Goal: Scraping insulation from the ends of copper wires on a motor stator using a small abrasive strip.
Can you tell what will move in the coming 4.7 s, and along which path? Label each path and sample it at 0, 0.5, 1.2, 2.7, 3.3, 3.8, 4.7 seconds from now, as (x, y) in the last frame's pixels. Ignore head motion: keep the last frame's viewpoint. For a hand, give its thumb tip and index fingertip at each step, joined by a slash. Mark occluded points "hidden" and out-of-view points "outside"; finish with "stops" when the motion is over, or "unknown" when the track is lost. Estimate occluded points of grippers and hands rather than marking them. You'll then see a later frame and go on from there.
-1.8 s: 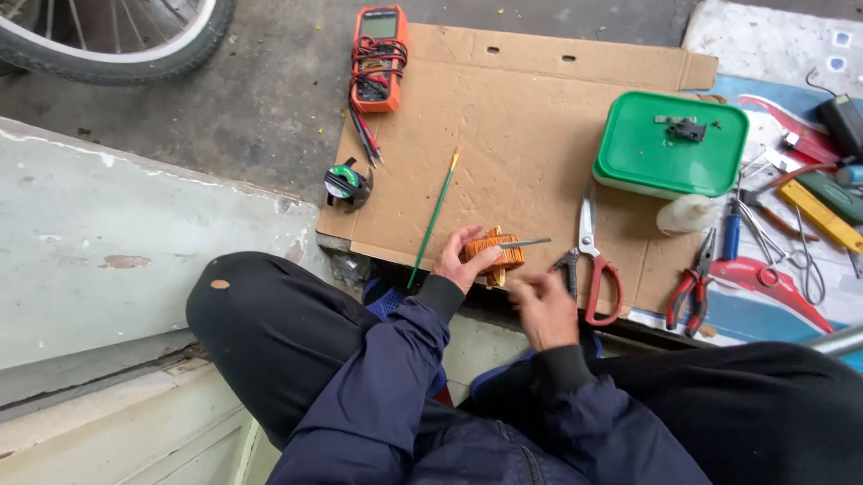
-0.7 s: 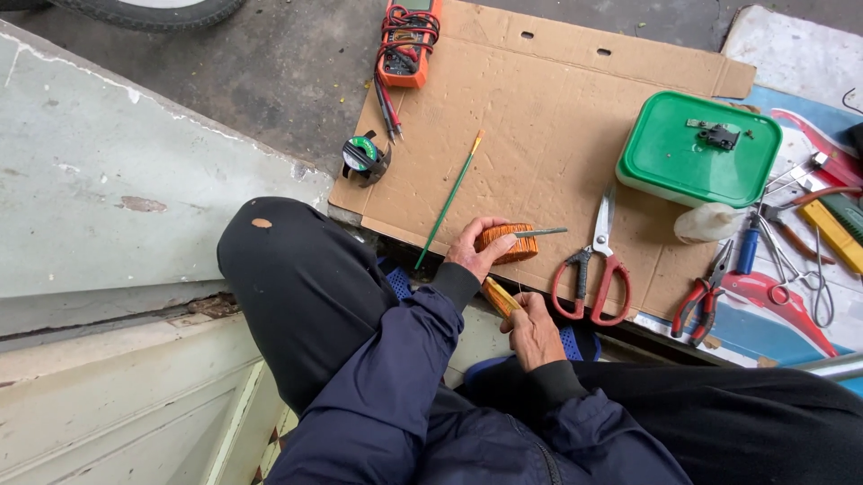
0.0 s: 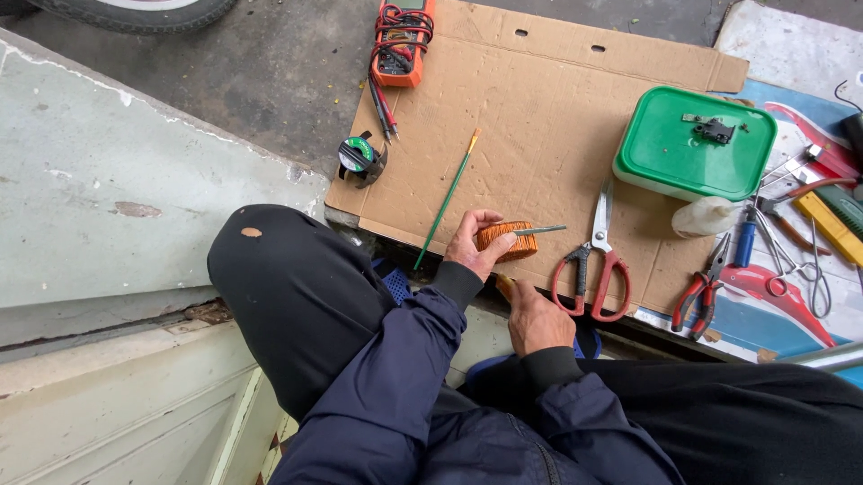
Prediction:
yellow shuttle strip wound with copper wire: (506, 288) (505, 289) (509, 294) (506, 297) (510, 299) (510, 301) (499, 310)
left hand: (516, 235)/(500, 218) (516, 234)/(496, 222) (519, 235)/(509, 220) (517, 235)/(502, 222) (519, 234)/(508, 220) (520, 234)/(507, 221) (494, 275)/(503, 227)
right hand: (514, 293)/(515, 292) (514, 293)/(514, 290) (521, 298)/(517, 291) (517, 301)/(515, 296) (521, 303)/(516, 296) (522, 308)/(518, 298) (494, 320)/(501, 312)

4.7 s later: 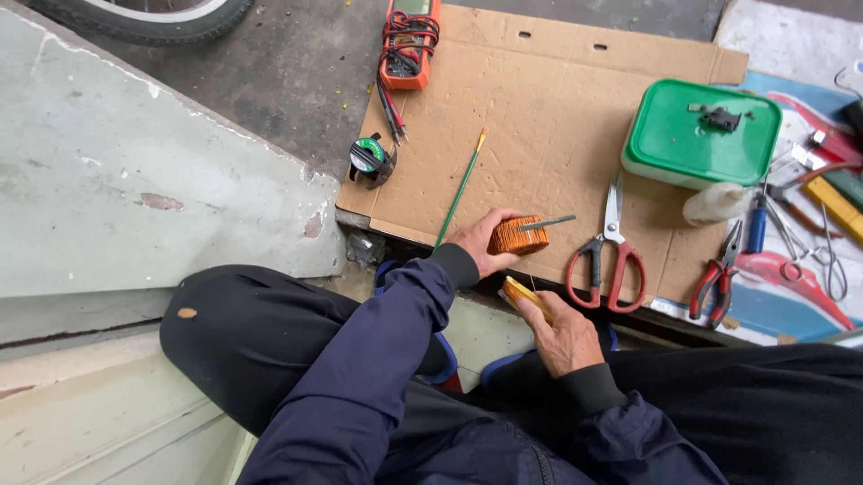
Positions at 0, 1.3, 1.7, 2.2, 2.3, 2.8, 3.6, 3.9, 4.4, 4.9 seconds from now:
copper-wound toroidal coil with grey strip: (520, 236) (510, 236) (504, 228) (507, 229) (510, 233) (509, 235) (505, 235) (504, 232) stops
yellow shuttle strip wound with copper wire: (522, 294) (508, 226) (497, 193) (499, 183) (493, 190) (500, 196) (522, 181) (538, 166) (538, 155) (526, 172)
left hand: (515, 261)/(520, 214) (517, 255)/(516, 206) (525, 256)/(522, 206) (523, 239)/(521, 208) (522, 236)/(522, 213) (517, 235)/(519, 209) (514, 234)/(517, 212) (513, 232)/(516, 210) (512, 231)/(515, 209) (511, 227)/(510, 200)
right hand: (519, 302)/(523, 297) (523, 222)/(528, 270) (500, 174)/(502, 213) (507, 168)/(511, 199) (499, 182)/(512, 209) (492, 178)/(497, 190) (525, 189)/(519, 176) (553, 160)/(544, 146) (555, 169)/(555, 153) (527, 166)/(532, 158)

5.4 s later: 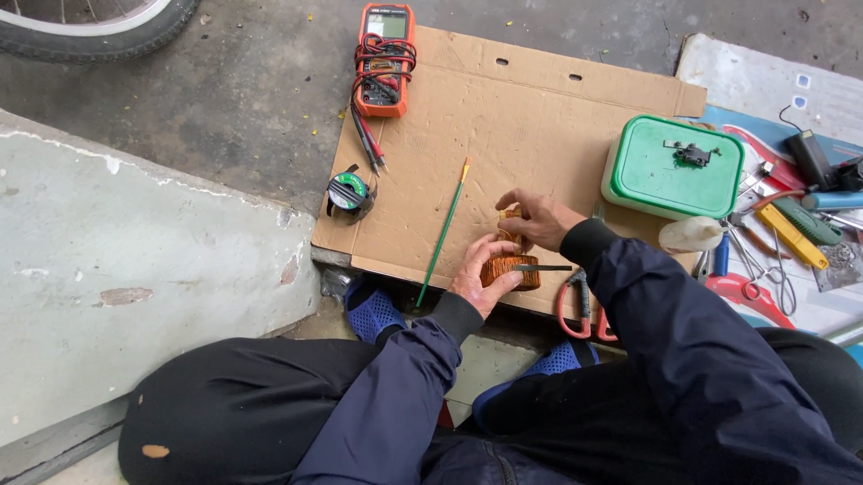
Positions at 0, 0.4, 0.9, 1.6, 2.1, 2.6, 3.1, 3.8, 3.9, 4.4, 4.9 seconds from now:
yellow shuttle strip wound with copper wire: (512, 226) (508, 248) (508, 298) (517, 305) (526, 333) (540, 334) (535, 332) (525, 372) (536, 378) (554, 373) (569, 377)
left hand: (523, 273)/(515, 245) (522, 273)/(513, 243) (520, 276)/(509, 252) (527, 277)/(514, 256) (528, 274)/(513, 252) (535, 278)/(526, 252) (534, 280)/(530, 253) (523, 282)/(521, 257) (525, 282)/(523, 258) (515, 296)/(520, 256) (524, 302)/(527, 255)
right hand: (501, 224)/(502, 209) (500, 228)/(501, 229) (573, 293)/(561, 287) (513, 314)/(505, 315) (516, 341)/(513, 370) (530, 343)/(524, 364) (527, 341)/(520, 363) (523, 385)/(517, 406) (533, 390)/(528, 412) (549, 387)/(541, 404) (562, 387)/(553, 407)

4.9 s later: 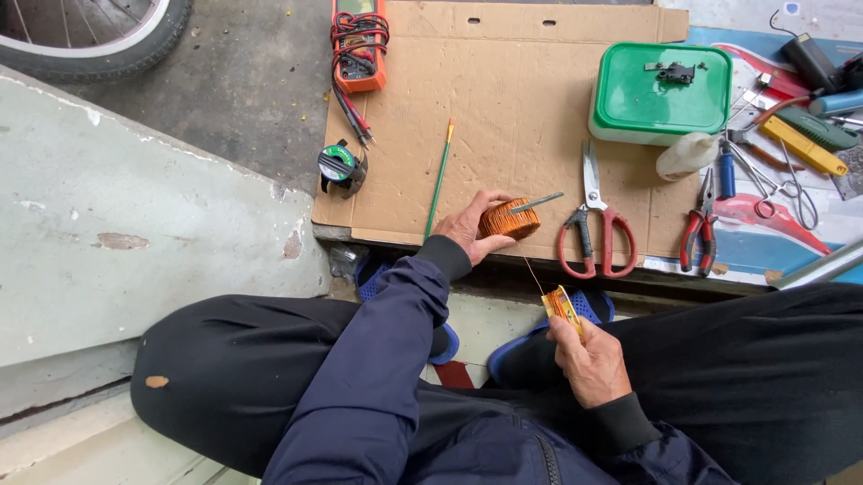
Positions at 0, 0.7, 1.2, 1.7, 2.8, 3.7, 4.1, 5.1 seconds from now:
yellow shuttle strip wound with copper wire: (562, 311) (570, 311) (581, 261) (567, 309) (497, 146) (537, 299) (490, 165) (503, 123)
right hand: (556, 322)/(550, 343) (563, 322)/(557, 344) (566, 274)/(572, 308) (553, 321)/(556, 340) (490, 157)/(499, 190) (527, 317)/(530, 322) (483, 184)/(503, 224) (495, 133)/(498, 149)

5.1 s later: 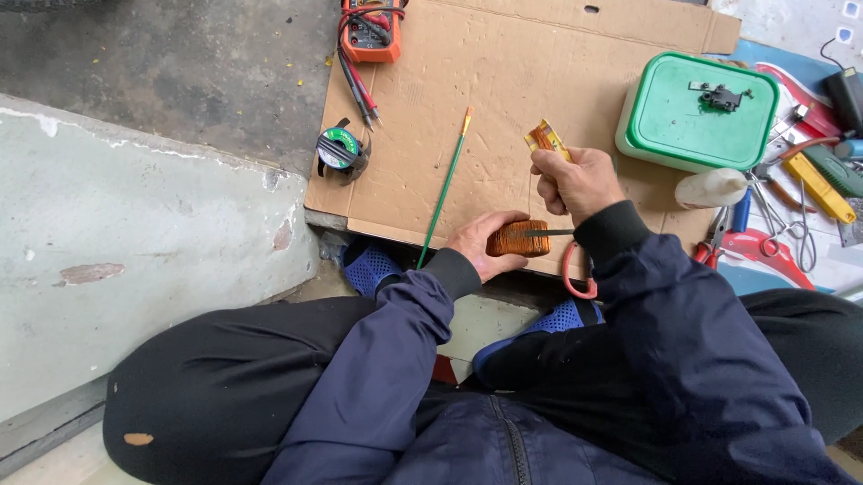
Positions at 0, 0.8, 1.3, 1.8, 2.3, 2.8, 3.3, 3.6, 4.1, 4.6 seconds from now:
copper-wound toroidal coil with grey strip: (519, 238) (522, 225) (519, 215) (529, 226) (535, 245) (533, 242) (537, 247) (534, 246) (530, 252) (523, 251)
yellow shuttle strip wound with copper wire: (549, 144) (587, 297) (633, 231) (618, 221) (594, 214) (563, 162) (568, 153) (563, 156) (557, 177) (548, 196)
left hand: (532, 263)/(528, 214) (533, 220)/(527, 190) (518, 194)/(515, 182) (536, 219)/(531, 193) (545, 270)/(547, 221) (551, 265)/(545, 224) (556, 258)/(547, 224) (551, 249)/(543, 223) (543, 251)/(524, 219) (536, 249)/(518, 218)
right hand: (539, 154)/(539, 171) (571, 309)/(571, 325) (614, 241)/(613, 269) (597, 233)/(595, 253) (575, 234)/(583, 268) (549, 180)/(549, 196) (556, 164)/(555, 179) (554, 167)/(553, 179) (556, 165)/(549, 180) (566, 182)/(535, 187)

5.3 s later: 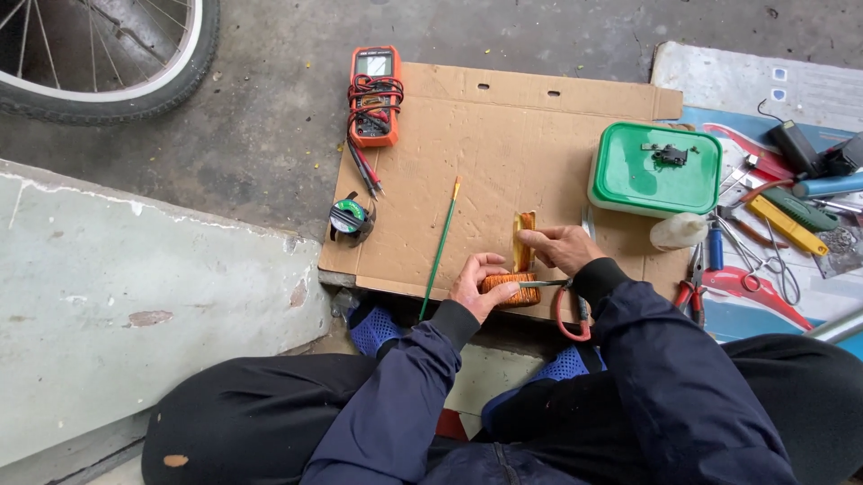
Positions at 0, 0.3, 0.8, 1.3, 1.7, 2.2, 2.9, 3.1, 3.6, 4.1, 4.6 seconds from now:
yellow shuttle strip wound with copper wire: (523, 242) (514, 242) (508, 243) (510, 242) (513, 240) (509, 254) (511, 297) (518, 301) (523, 349) (533, 375) (553, 365)
left hand: (518, 286)/(501, 261) (519, 284)/(502, 259) (520, 285)/(502, 260) (520, 283)/(500, 256) (521, 282)/(500, 255) (520, 281)/(491, 254) (517, 283)/(482, 257) (526, 285)/(492, 260) (520, 283)/(497, 263) (520, 283)/(514, 267) (515, 284)/(510, 270)
right hand: (519, 233)/(529, 254) (512, 235)/(517, 248) (513, 234)/(507, 237) (498, 226)/(506, 239) (518, 223)/(502, 217) (508, 242)/(501, 233) (556, 299)/(558, 295) (513, 309)/(515, 313) (530, 364)/(516, 380) (539, 389)/(530, 414) (562, 386)/(544, 406)

